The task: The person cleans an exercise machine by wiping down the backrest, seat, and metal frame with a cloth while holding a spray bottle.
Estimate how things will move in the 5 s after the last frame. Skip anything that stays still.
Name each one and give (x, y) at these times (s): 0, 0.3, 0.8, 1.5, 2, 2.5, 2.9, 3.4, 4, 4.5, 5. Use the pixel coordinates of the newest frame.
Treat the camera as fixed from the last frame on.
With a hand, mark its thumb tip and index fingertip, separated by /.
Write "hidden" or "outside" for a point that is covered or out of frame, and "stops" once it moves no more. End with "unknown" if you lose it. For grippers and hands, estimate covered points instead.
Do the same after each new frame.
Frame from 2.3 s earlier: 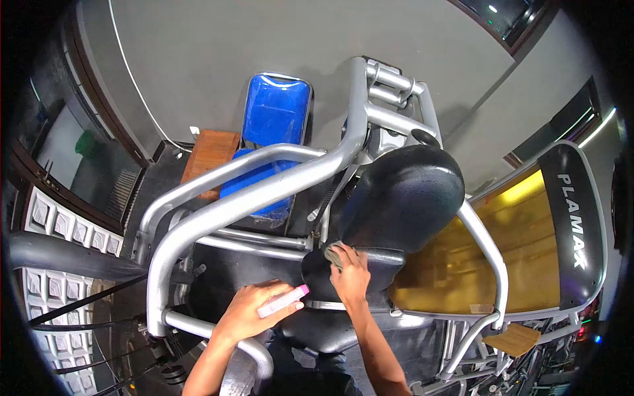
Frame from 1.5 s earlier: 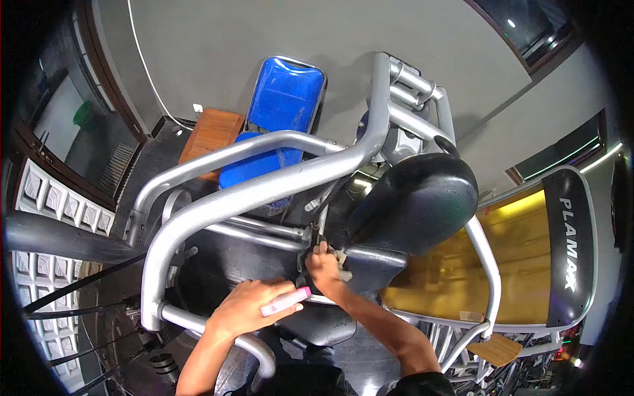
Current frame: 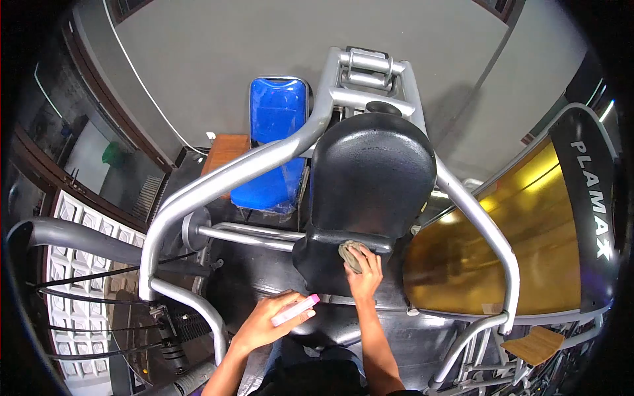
beige cleaning cloth: (350, 254) (320, 258) (371, 265) (388, 267) (393, 252) (392, 262) (389, 269) (381, 269) (381, 278) (332, 274) (347, 272)
clear spray bottle with pink nozzle: (295, 310) (295, 304) (309, 303) (321, 302) (344, 301) (339, 296) (344, 297) (341, 302) (327, 309) (301, 317) (285, 318)
left hand: (313, 314)/(308, 305) (310, 304)/(310, 301) (323, 301)/(320, 302) (337, 297)/(332, 300) (359, 295)/(354, 298) (353, 288)/(348, 293) (358, 291)/(354, 295) (357, 296)/(351, 300) (340, 303)/(337, 305) (314, 309)/(312, 313) (299, 313)/(298, 311)
right hand: (348, 263)/(351, 247) (322, 270)/(320, 252) (366, 270)/(377, 257) (383, 271)/(395, 258) (390, 254)/(400, 242) (394, 252)/(396, 246) (390, 267)/(396, 259) (377, 272)/(388, 263) (374, 279)/(384, 271) (330, 281)/(335, 269) (341, 274)/(351, 265)

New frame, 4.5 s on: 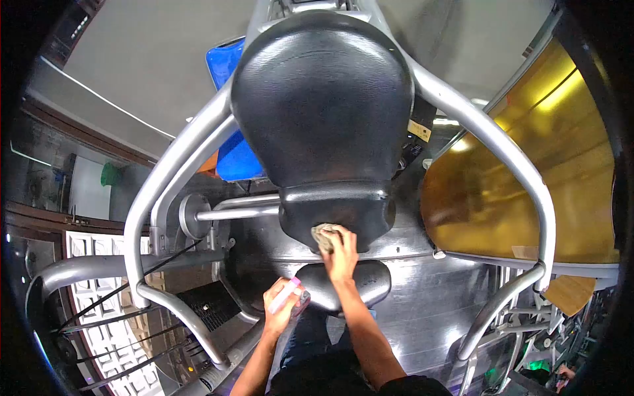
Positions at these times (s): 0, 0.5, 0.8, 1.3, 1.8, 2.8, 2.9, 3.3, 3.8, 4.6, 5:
beige cleaning cloth: (323, 236) (337, 232) (299, 235) (297, 230) (290, 231) (275, 221) (275, 220) (298, 208) (302, 254) (291, 241) (342, 241)
clear spray bottle with pink nozzle: (286, 296) (273, 299) (272, 295) (271, 296) (258, 291) (266, 283) (266, 284) (270, 289) (267, 299) (270, 305) (281, 300)
left hand: (299, 286)/(300, 289) (287, 291)/(285, 288) (282, 286)/(283, 287) (283, 289)/(282, 290) (267, 283)/(267, 284) (272, 273)/(273, 276) (273, 275)/(274, 278) (276, 279)/(277, 284) (275, 288)/(276, 293) (280, 297)/(281, 300) (292, 292)/(291, 296)
right hand: (323, 245)/(324, 230) (331, 235)/(339, 223) (302, 244)/(296, 230) (301, 237)/(291, 220) (297, 237)/(283, 221) (272, 213)/(272, 212) (269, 209)/(271, 208) (272, 224)/(273, 224) (306, 257)/(299, 243) (299, 250)/(286, 237) (339, 245)/(342, 233)

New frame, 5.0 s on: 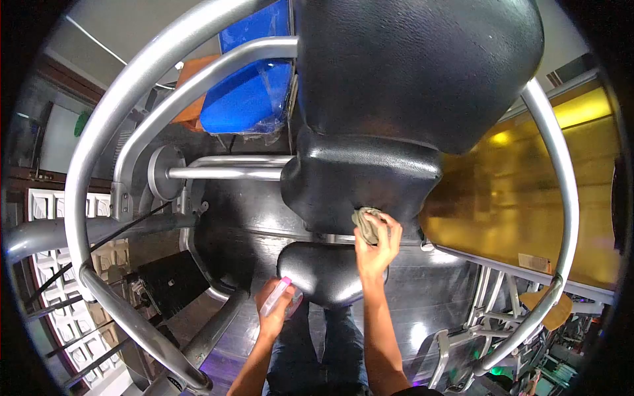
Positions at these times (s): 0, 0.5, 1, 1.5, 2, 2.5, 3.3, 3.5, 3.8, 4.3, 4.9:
beige cleaning cloth: (366, 224) (327, 223) (376, 217) (419, 220) (422, 213) (429, 192) (419, 212) (401, 222) (389, 229) stops
clear spray bottle with pink nozzle: (276, 296) (301, 293) (325, 287) (344, 279) (363, 272) (365, 268) (367, 262) (367, 261) (367, 264) (345, 283) (302, 290)
left hand: (292, 287)/(289, 289) (315, 283)/(312, 284) (338, 278)/(334, 279) (354, 269)/(351, 271) (375, 262)/(370, 264) (377, 260)/(372, 262) (379, 254)/(374, 256) (379, 254)/(374, 255) (379, 256)/(373, 257) (356, 273)/(355, 275) (314, 284)/(313, 284)
right hand: (358, 228)/(368, 215) (327, 230)/(327, 216) (366, 224)/(381, 211) (414, 219)/(425, 211) (425, 207)/(427, 195) (429, 190)/(431, 176) (418, 210)/(423, 199) (409, 213)/(409, 206) (403, 210)/(396, 206) (389, 230)/(401, 226) (389, 224)/(400, 224)

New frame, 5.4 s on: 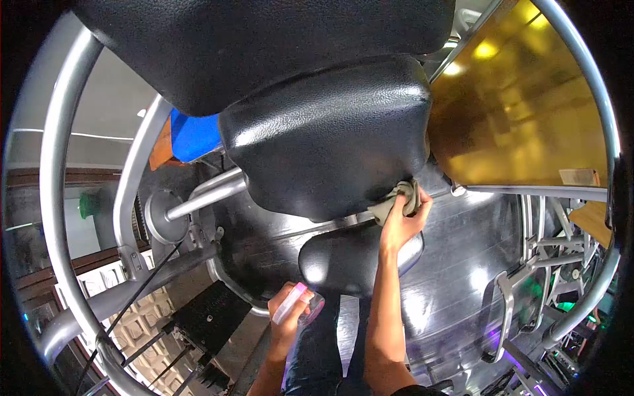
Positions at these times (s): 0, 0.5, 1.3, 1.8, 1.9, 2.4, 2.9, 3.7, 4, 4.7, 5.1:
beige cleaning cloth: (399, 200) (328, 217) (313, 224) (281, 222) (282, 225) (267, 226) (290, 247) (300, 231) (257, 223) (331, 246) (310, 228)
clear spray bottle with pink nozzle: (293, 304) (287, 304) (279, 307) (274, 307) (272, 307) (266, 310) (259, 314) (248, 310) (254, 310) (266, 310) (274, 310)
left hand: (304, 294)/(309, 295) (301, 294)/(303, 292) (288, 297)/(294, 297) (286, 297)/(289, 299) (284, 297)/(287, 299) (276, 300)/(279, 301) (266, 304)/(270, 305) (252, 299)/(259, 300) (259, 298)/(266, 300) (273, 299)/(279, 301) (282, 300)/(286, 301)
right hand: (401, 195)/(412, 187) (323, 221)/(332, 208) (306, 227)/(314, 214) (274, 229)/(278, 210) (280, 231)/(279, 214) (264, 230)/(265, 214) (287, 232)/(294, 227) (305, 213)/(289, 205) (248, 206)/(245, 198) (337, 232)/(340, 225) (306, 229)/(315, 215)

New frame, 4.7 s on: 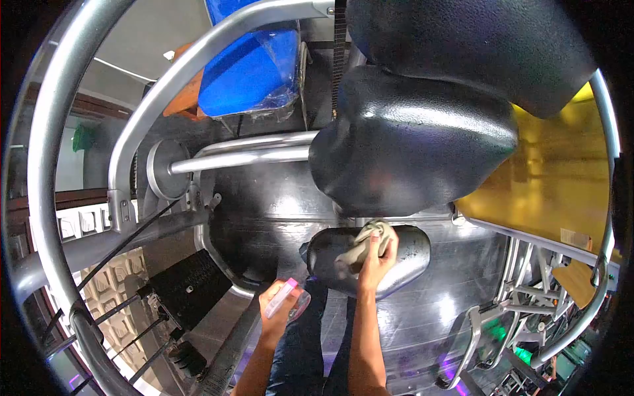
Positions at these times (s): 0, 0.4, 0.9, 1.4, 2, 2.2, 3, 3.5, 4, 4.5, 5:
beige cleaning cloth: (365, 243) (349, 220) (396, 223) (367, 218) (384, 217) (407, 219) (425, 218) (423, 215) (421, 215) (416, 221) (412, 223)
clear spray bottle with pink nozzle: (284, 298) (293, 299) (307, 299) (324, 297) (360, 277) (371, 271) (383, 266) (379, 265) (379, 260) (370, 265) (335, 275)
left hand: (297, 287)/(298, 290) (307, 289)/(308, 291) (320, 291)/(320, 293) (337, 289)/(338, 290) (369, 265)/(369, 264) (380, 260)/(378, 256) (390, 255)/(387, 254) (387, 254)/(386, 254) (384, 248)/(385, 250) (376, 254)/(377, 247) (341, 261)/(342, 264)
right hand: (375, 230)/(377, 224) (342, 220)/(359, 208) (389, 222)/(400, 212) (361, 223)/(373, 210) (378, 221)/(393, 206) (402, 221)/(413, 208) (433, 203)/(431, 196) (428, 199)/(427, 192) (428, 199)/(427, 191) (420, 212)/(426, 209) (422, 213)/(424, 212)

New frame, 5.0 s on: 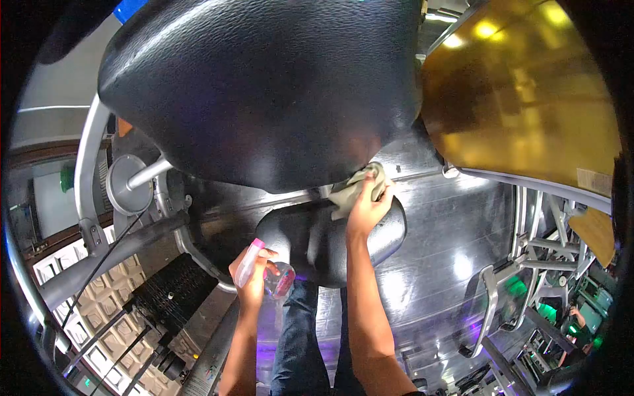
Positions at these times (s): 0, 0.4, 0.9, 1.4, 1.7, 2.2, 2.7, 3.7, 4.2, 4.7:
beige cleaning cloth: (357, 188) (291, 202) (338, 193) (282, 211) (295, 201) (271, 213) (263, 207) (235, 205) (246, 200) (250, 204)
clear spray bottle with pink nozzle: (259, 267) (246, 280) (236, 285) (226, 285) (223, 288) (218, 287) (216, 284) (211, 282) (214, 283) (218, 285)
left hand: (262, 251)/(269, 253) (249, 264)/(259, 269) (240, 271)/(247, 273) (232, 272)/(237, 273) (226, 275)/(233, 274) (220, 273)/(229, 273) (218, 270)/(226, 269) (213, 266)/(221, 269) (218, 269)/(226, 272) (222, 271)/(229, 273)
right hand: (367, 172)/(373, 171) (300, 189)/(312, 186) (352, 175)/(360, 178) (293, 193)/(300, 192) (309, 182)/(319, 184) (274, 199)/(282, 194) (258, 206)/(267, 194) (252, 179)/(238, 176) (259, 176)/(247, 174) (264, 182)/(252, 180)

